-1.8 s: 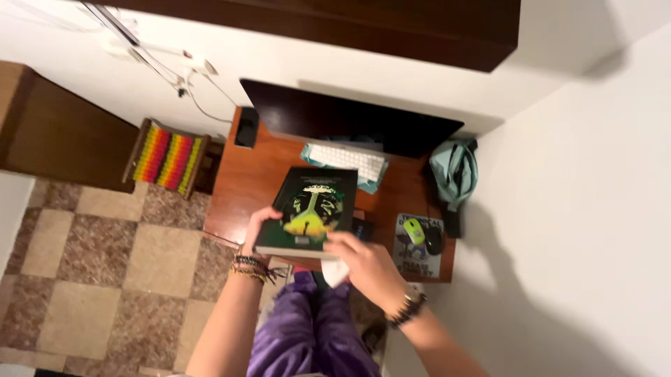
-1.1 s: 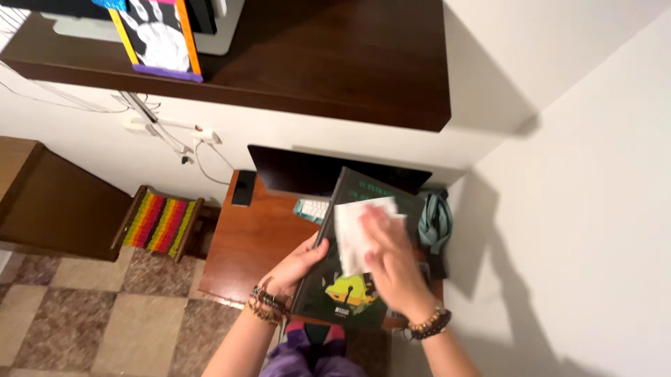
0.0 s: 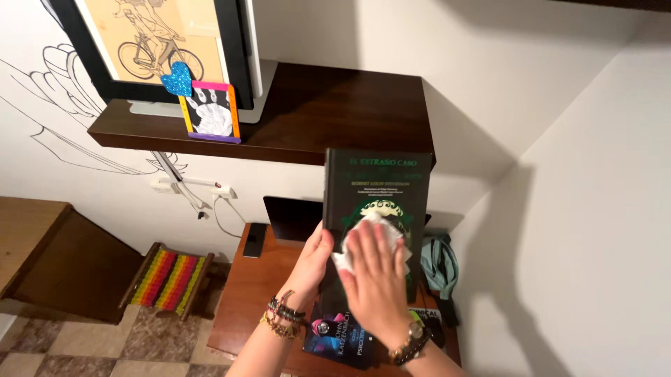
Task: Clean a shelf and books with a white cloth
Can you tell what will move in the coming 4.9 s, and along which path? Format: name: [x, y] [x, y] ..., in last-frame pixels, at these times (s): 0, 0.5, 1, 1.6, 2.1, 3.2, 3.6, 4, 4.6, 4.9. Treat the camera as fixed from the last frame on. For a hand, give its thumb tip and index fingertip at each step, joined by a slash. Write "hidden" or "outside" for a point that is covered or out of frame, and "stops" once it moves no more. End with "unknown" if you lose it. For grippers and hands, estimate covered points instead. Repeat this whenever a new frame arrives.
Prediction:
dark green hardcover book: [372, 236] [380, 238] [349, 197] [365, 168] [369, 179] [381, 173] [386, 178] [389, 157] [366, 148] [364, 134]
white cloth: [369, 239] [418, 148] [412, 220] [441, 210] [443, 155] [474, 176] [487, 177] [412, 192] [447, 182] [429, 156]
left hand: [328, 231]/[346, 213] [368, 244]/[358, 202] [313, 180]/[307, 153] [307, 182]/[297, 173] [286, 163]/[301, 155] [296, 173]/[307, 166] [298, 187]/[311, 176] [307, 181]/[312, 164] [289, 132]/[298, 135] [317, 114]/[290, 100]
right hand: [342, 272]/[354, 233] [416, 137]/[444, 125] [418, 217]/[404, 215] [442, 204]/[444, 195] [450, 153]/[463, 128] [485, 177]/[478, 170] [496, 190]/[487, 174] [420, 193]/[412, 187] [449, 186]/[465, 168] [412, 161]/[430, 146]

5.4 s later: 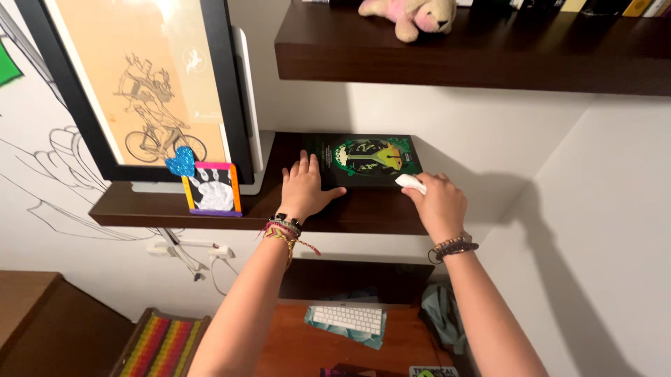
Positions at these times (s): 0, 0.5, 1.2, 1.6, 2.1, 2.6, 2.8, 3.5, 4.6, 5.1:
dark green hardcover book: [363, 159] [359, 151] [348, 153] stops
white cloth: [410, 183] [409, 176] [427, 339] outside outside outside outside outside [465, 330] [404, 292]
blue and pink John Katzenbach book: [348, 373] [348, 373] [348, 373] [348, 373] [348, 373] [356, 373] [357, 373] [350, 366] [364, 325] [373, 335]
left hand: [346, 192]/[311, 155] [335, 182]/[312, 153] [327, 353]/[329, 350] outside outside outside outside outside [331, 328]/[324, 297] [351, 320]/[345, 292]
right hand: [408, 191]/[417, 181] [405, 183]/[411, 168] [433, 335]/[434, 325] outside outside outside outside outside [458, 320]/[470, 317] [398, 295]/[402, 273]

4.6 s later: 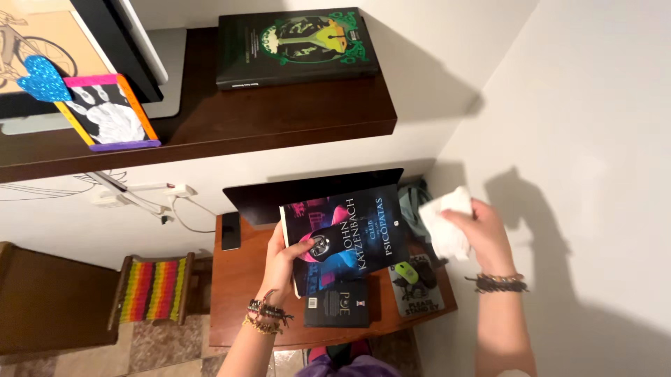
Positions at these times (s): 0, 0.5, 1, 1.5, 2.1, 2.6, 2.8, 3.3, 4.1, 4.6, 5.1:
white cloth: [447, 222] [384, 197] [377, 190] [380, 169] [415, 178] [338, 228] [385, 210] [455, 123] [371, 33] [363, 28] [363, 34]
blue and pink John Katzenbach book: [346, 239] [358, 242] [340, 236] [317, 223] [318, 180] [345, 126] [358, 121] [357, 143] [291, 33] [285, 26] [288, 25]
left hand: [315, 245]/[302, 216] [333, 234]/[323, 207] [304, 223]/[295, 198] [276, 214]/[264, 182] [249, 185]/[238, 160] [278, 143]/[298, 144] [277, 133]/[297, 131] [277, 121]/[287, 115] [262, 68]/[192, 21] [257, 61]/[196, 23] [260, 63]/[207, 19]
right hand: [440, 214]/[450, 209] [379, 201]/[380, 179] [368, 206]/[388, 162] [382, 181]/[396, 142] [422, 166]/[428, 146] [341, 236]/[363, 189] [394, 211]/[385, 189] [436, 127]/[434, 115] [338, 60]/[385, 4] [329, 50]/[370, 7] [331, 55]/[363, 13]

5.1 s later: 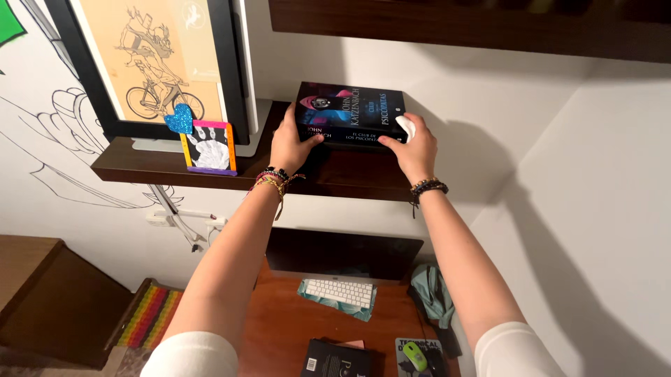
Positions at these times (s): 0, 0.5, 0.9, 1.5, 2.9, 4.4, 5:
white cloth: [405, 127] [439, 165] [376, 286] [360, 350] outside [357, 255] [352, 256]
black Poe book: [338, 360] [338, 360] [338, 360] [338, 360] [343, 370] [386, 274] [390, 245]
left hand: [322, 135]/[293, 100] [338, 191]/[331, 162] [369, 283]/[364, 283] [353, 332]/[349, 334] [328, 367]/[324, 368] [339, 319]/[348, 275] [312, 240]/[350, 242]
right hand: [378, 137]/[407, 113] [428, 170]/[453, 157] [367, 278]/[369, 275] [356, 348]/[359, 343] outside [349, 288]/[346, 255] [316, 289]/[316, 248]

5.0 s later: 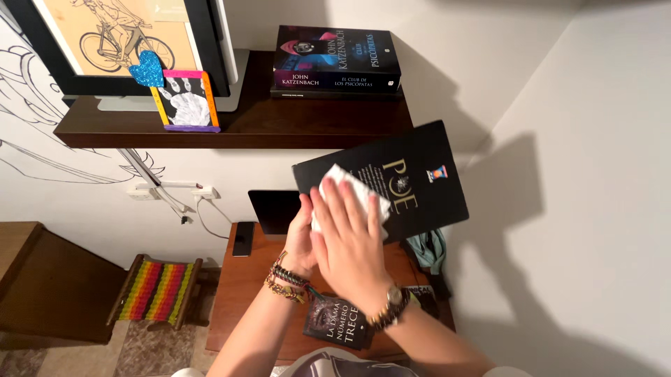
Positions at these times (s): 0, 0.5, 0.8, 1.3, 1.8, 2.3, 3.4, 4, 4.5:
white cloth: [346, 197] [429, 173] [460, 188] [400, 214] [392, 223] [456, 195] [376, 239] [332, 178] [425, 215]
black Poe book: [383, 188] [364, 190] [366, 191] [366, 164] [379, 171] [434, 139] [382, 169] [368, 203] [341, 168]
left hand: [304, 188]/[343, 187] [306, 195]/[342, 198] [304, 194]/[337, 193] [339, 215]/[327, 183] [341, 206]/[330, 180] [390, 186]/[327, 119] [344, 172]/[379, 180] [337, 231]/[346, 211] [331, 186]/[320, 159]
right hand: [312, 233]/[309, 191] [431, 169]/[456, 157] [474, 177]/[462, 170] [414, 201]/[412, 197] [381, 200]/[392, 187] [442, 191]/[463, 175] [390, 266]/[364, 232] [338, 213]/[317, 169] [422, 213]/[417, 193]

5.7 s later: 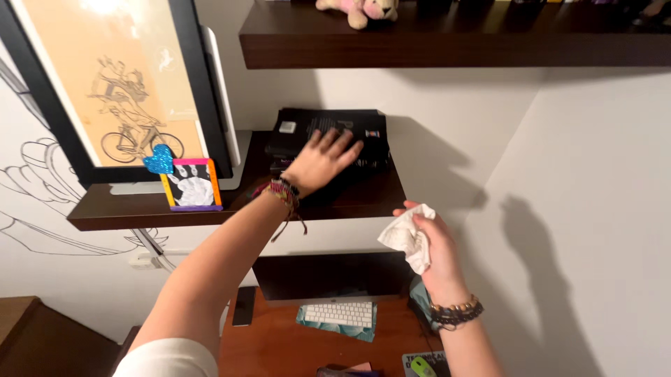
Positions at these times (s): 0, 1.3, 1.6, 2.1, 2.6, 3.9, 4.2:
white cloth: [409, 237] [402, 260] [413, 288] [381, 334] outside outside outside
dark La Dama Número Trece book: [346, 373] [346, 373] [346, 373] [346, 373] [346, 373] outside outside
left hand: [346, 156]/[361, 142] [365, 148]/[372, 124] [414, 235]/[413, 220] [374, 306]/[371, 310] outside outside outside
right hand: [420, 217]/[410, 203] [405, 263]/[403, 246] [411, 287]/[417, 268] [398, 334]/[393, 321] outside outside outside

